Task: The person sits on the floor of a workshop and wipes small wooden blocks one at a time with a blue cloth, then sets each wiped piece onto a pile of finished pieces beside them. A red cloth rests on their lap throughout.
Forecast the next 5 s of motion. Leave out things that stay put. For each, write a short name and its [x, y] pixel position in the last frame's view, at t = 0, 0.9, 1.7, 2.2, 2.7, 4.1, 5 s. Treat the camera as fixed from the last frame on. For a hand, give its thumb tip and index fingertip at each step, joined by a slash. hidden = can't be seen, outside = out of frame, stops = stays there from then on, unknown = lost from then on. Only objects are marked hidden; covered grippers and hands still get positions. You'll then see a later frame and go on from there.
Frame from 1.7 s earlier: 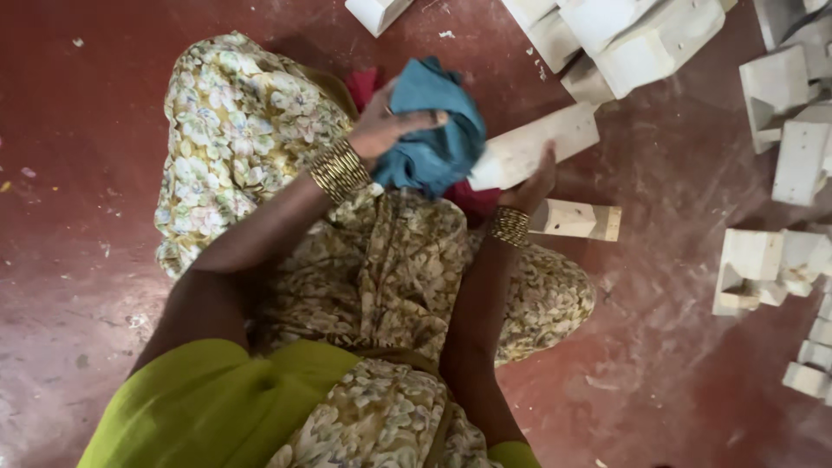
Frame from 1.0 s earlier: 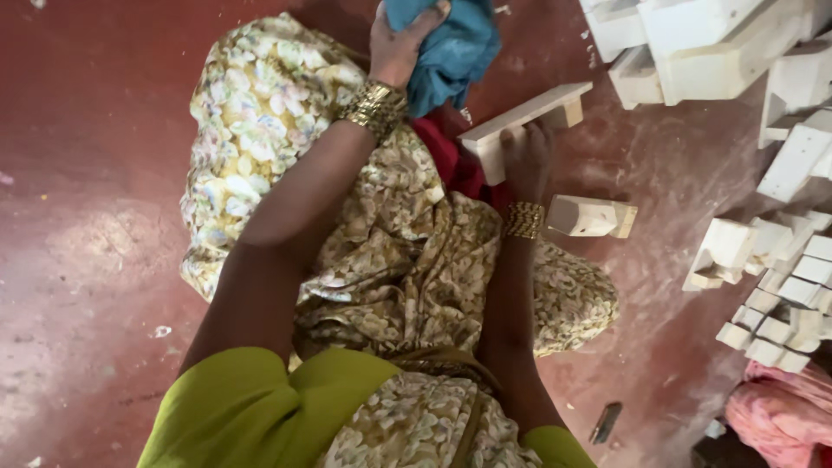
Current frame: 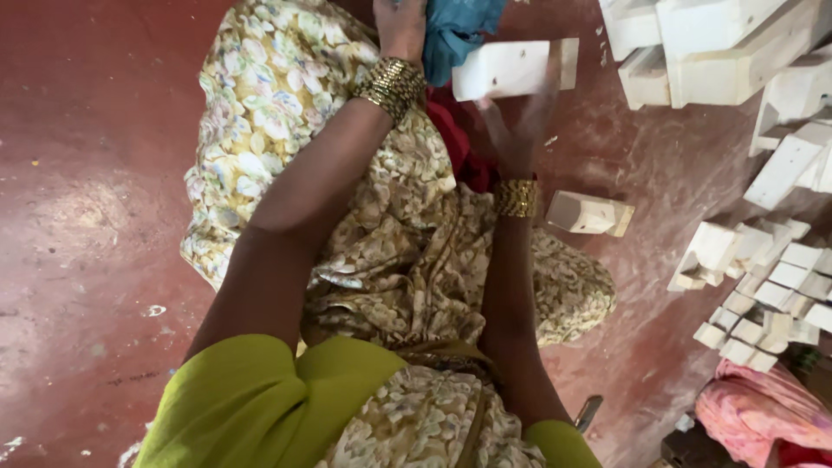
blue cloth: [464, 43] [465, 49] [488, 55] [477, 80] [481, 78] [535, 110] [581, 108]
pale wooden block: [514, 69] outside outside hidden hidden hidden outside
pale wooden block: [589, 214] [589, 214] [589, 214] [589, 214] [608, 195] [585, 85] [527, 127]
right hand: [468, 113]/[537, 70] outside outside [554, 115]/[617, 85] [594, 173]/[627, 181] [519, 136]/[562, 103] [533, 110]/[537, 97]

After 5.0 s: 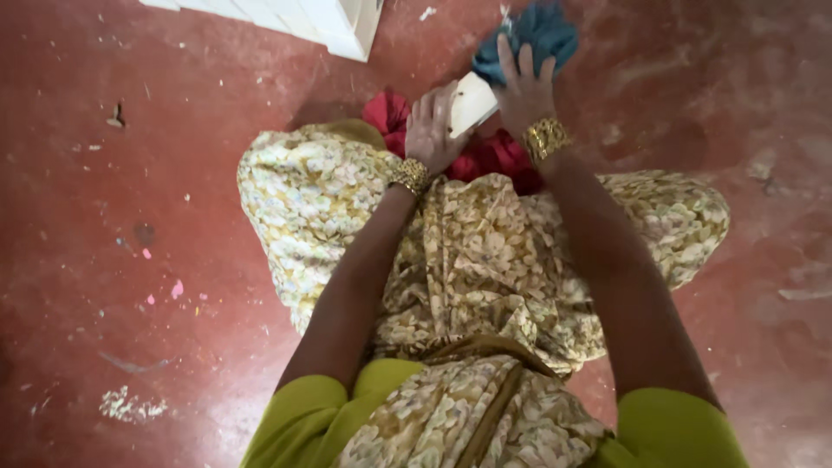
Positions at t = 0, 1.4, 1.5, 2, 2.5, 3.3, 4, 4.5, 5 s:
blue cloth: [530, 44] [604, 77] [587, 68] [535, 53] [533, 127] [534, 125] [527, 129] stops
pale wooden block: [473, 101] [494, 85] [490, 84] [471, 100] [452, 50] [412, 43] [426, 24] [424, 13] [428, 10]
left hand: [473, 130]/[452, 81] [472, 127]/[451, 82] [471, 129]/[450, 82] [471, 127]/[448, 79] [449, 94]/[422, 63] [483, 118]/[428, 87] [477, 90]/[457, 52] [468, 51]/[456, 13] [420, 52]/[414, 7]
right hand: [485, 83]/[486, 70] [558, 64]/[562, 56] [568, 75]/[557, 53] [494, 84]/[490, 78] [523, 140]/[500, 129] [497, 147]/[498, 129] [507, 144]/[489, 134] [509, 145]/[488, 133] [508, 152]/[486, 135]

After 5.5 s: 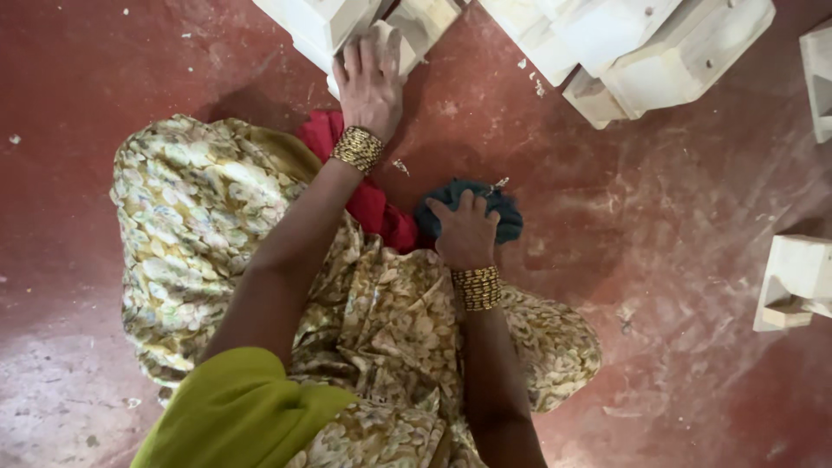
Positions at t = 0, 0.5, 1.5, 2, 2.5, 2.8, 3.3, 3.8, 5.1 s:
blue cloth: [471, 212] [468, 210] [477, 200] [472, 206] [472, 201] [475, 196] [563, 204] [493, 122] [439, 201]
pale wooden block: [406, 34] [390, 30] [367, 68] stops
pale wooden block: hidden hidden hidden hidden hidden [266, 76] [438, 164] [427, 150] [441, 145]
left hand: [383, 73]/[398, 29] [431, 79]/[423, 56] outside outside unknown
right hand: [448, 225]/[432, 199] [450, 223]/[432, 198] [446, 213]/[443, 184] [445, 236]/[431, 181] [443, 228]/[429, 175] [455, 205]/[457, 166] [568, 231]/[585, 197] [485, 158]/[489, 119] [452, 235]/[441, 205]

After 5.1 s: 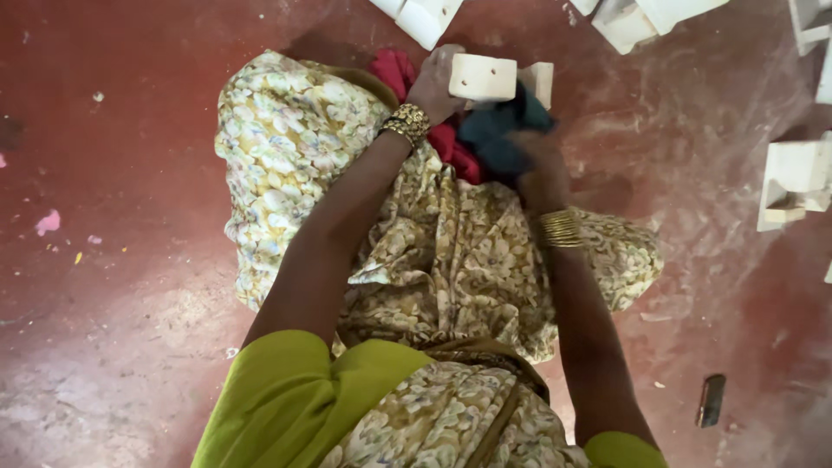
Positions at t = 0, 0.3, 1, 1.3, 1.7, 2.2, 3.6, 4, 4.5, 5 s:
blue cloth: [504, 130] [497, 77] [582, 94] [550, 90] [593, 123] [562, 105] [531, 113] [494, 116] [496, 114] [500, 127]
pale wooden block: [498, 81] [457, 74] [489, 86] [482, 86] [488, 83] outside outside outside outside outside
left hand: [473, 102]/[463, 42] [467, 97]/[459, 25] [461, 108]/[454, 52] [456, 109]/[450, 56] [459, 107]/[453, 55] [450, 23]/outside [468, 67]/[417, 1] [438, 30]/outside unknown
right hand: [518, 161]/[508, 133] [501, 85]/[503, 37] [592, 116]/[591, 80] [559, 106]/[560, 59] [633, 143]/[622, 97] [601, 120]/[592, 77] [547, 132]/[535, 91] [498, 166]/[478, 129] [477, 159]/[470, 130] [477, 163]/[479, 140]

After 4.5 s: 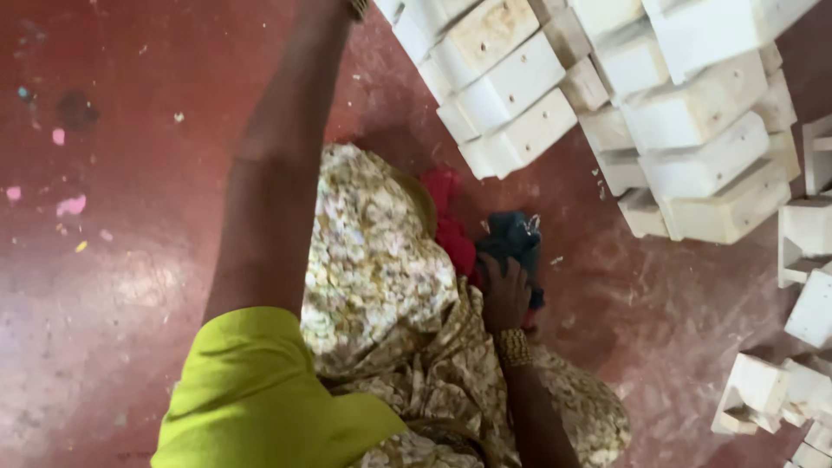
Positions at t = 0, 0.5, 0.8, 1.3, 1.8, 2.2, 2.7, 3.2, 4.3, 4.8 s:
blue cloth: [512, 250] [512, 256] [510, 250] [609, 275] [553, 271] [566, 286] [566, 286] [566, 286] [667, 360] [574, 333]
pale wooden block: [528, 133] [528, 133] [528, 133] [528, 133] [528, 133] [528, 133] [543, 169] [545, 170] [518, 238] [518, 238]
pale wooden block: hidden hidden outside [560, 243] [521, 263] [513, 262] stops
right hand: [482, 279]/[485, 253] [480, 278]/[489, 259] [488, 272]/[486, 251] [617, 285]/[640, 280] [550, 280]/[577, 250] [571, 175]/[582, 167] [549, 171]/[575, 181] [546, 197]/[565, 179] [723, 373]/[735, 342] [574, 305]/[645, 271]

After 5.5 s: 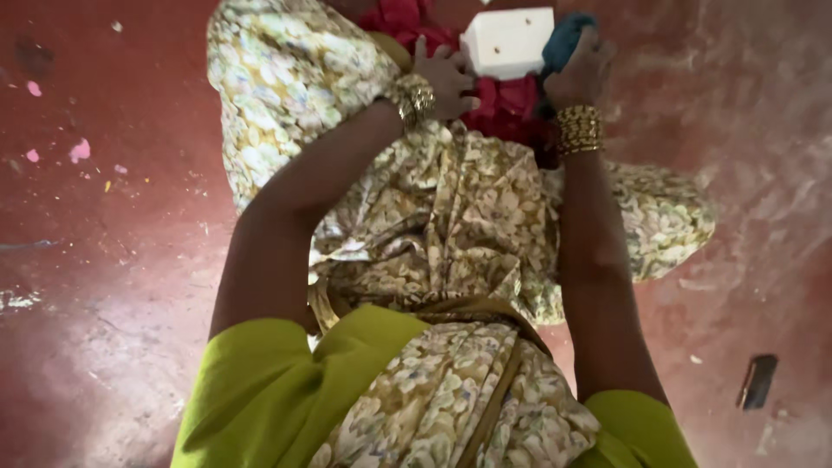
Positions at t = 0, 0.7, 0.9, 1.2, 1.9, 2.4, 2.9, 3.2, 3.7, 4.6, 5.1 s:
blue cloth: [567, 42] [628, 32] [559, 16] [588, 39] [590, 51] [601, 91] [553, 34] [605, 68] [629, 41] [543, 61] [551, 52]
pale wooden block: [510, 43] [525, 48] [513, 49] [521, 56] [520, 63] [527, 61] [500, 59] [521, 61] [521, 65] outside outside
left hand: [479, 107]/[473, 85] [477, 76]/[472, 68] [502, 78]/[492, 3] [511, 81]/[509, 21] [507, 84]/[509, 29] [490, 96]/[500, 7] [480, 94]/[493, 12] [485, 97]/[494, 21] [482, 92]/[488, 29] [508, 71]/[483, 13] [533, 39]/outside
right hand: [558, 62]/[590, 4] [623, 44]/[670, 1] [578, 30]/outside [569, 56]/[567, 33] [545, 87]/[544, 58] [629, 103]/[608, 67] [559, 75]/[547, 43] [628, 65]/[614, 38] [635, 71]/[646, 33] [559, 57]/[561, 15] [551, 43]/outside

